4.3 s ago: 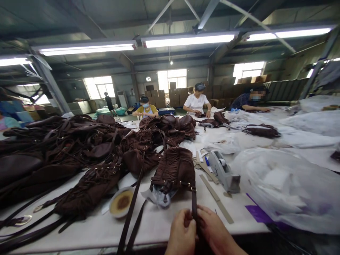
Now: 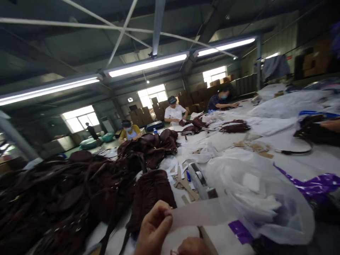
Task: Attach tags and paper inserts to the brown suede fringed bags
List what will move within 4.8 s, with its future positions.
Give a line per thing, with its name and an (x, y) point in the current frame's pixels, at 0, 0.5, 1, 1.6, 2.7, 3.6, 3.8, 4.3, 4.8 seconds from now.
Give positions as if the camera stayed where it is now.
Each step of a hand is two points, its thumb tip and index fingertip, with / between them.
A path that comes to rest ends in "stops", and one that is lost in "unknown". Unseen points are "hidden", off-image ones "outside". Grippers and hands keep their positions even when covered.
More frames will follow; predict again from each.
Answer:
brown suede fringed bag: hidden (142, 213) (129, 224) (139, 214) (148, 206) stops
white tissue paper strip: (199, 212) outside outside outside outside outside outside outside outside
left hand: (172, 216)/(169, 220) outside outside outside outside outside outside outside outside

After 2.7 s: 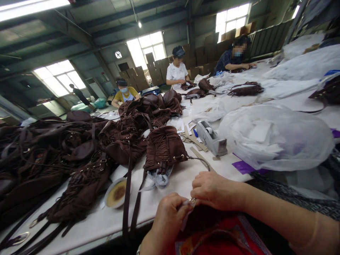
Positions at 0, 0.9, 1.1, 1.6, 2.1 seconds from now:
white tissue paper strip: (186, 215) (192, 220) (191, 218) (189, 230) (184, 226)
left hand: (192, 204)/(191, 213) (194, 217)/(197, 221) (193, 218)/(194, 225) (190, 196)/(196, 214) (190, 188)/(195, 203)
right hand: (194, 204)/(200, 201) (195, 208)/(197, 204) (197, 202)/(200, 200) (194, 190)/(198, 193) (193, 169)/(193, 173)

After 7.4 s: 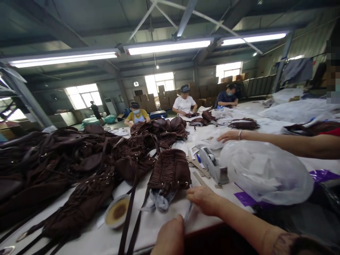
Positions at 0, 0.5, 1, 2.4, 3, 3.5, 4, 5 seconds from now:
brown suede fringed bag: (170, 172) (170, 171) (171, 173) (171, 174) (172, 174) (173, 174) (174, 175) (175, 179)
white tissue paper strip: (189, 210) (187, 214) (193, 216) (183, 217) (186, 215) (190, 210) (185, 213) (181, 216)
left hand: (178, 230)/(182, 226) (178, 226)/(182, 222) (190, 209)/(183, 220) (176, 215)/(179, 220) (182, 216)/(185, 220) (181, 212)/(181, 215) (183, 220)/(186, 219) (181, 225)/(184, 221)
right hand: (195, 203)/(190, 204) (199, 210)/(200, 215) (202, 226)/(201, 229) (187, 208)/(188, 212) (189, 214)/(189, 221) (193, 227)/(191, 228) (193, 213)/(186, 210) (186, 219)/(188, 218)

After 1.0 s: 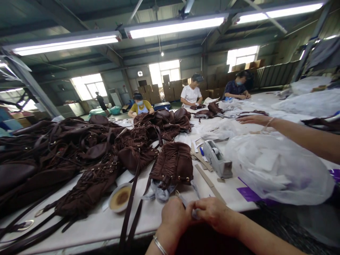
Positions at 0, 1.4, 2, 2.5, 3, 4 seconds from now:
brown suede fringed bag: (173, 166) (172, 166) (173, 167) (175, 167) (175, 168) (177, 172)
white tissue paper strip: (193, 208) (183, 208) (186, 206) (191, 202) (185, 204) (181, 207)
left hand: (190, 201)/(183, 210) (176, 206)/(178, 210) (182, 207)/(184, 211) (181, 204)/(181, 206) (182, 211)/(186, 210) (181, 215)/(184, 211)
right hand: (202, 218)/(200, 220) (187, 200)/(188, 204) (189, 206)/(189, 212) (193, 218)/(190, 219) (194, 206)/(186, 202) (186, 211)/(187, 209)

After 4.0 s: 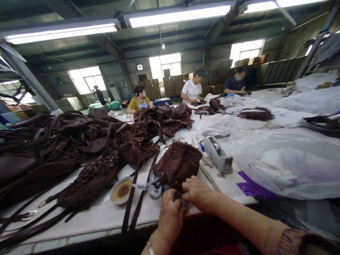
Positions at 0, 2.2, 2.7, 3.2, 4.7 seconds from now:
white tissue paper strip: (181, 200) hidden hidden (181, 199) (184, 195)
brown cardboard strip: (217, 188) hidden hidden hidden (205, 203)

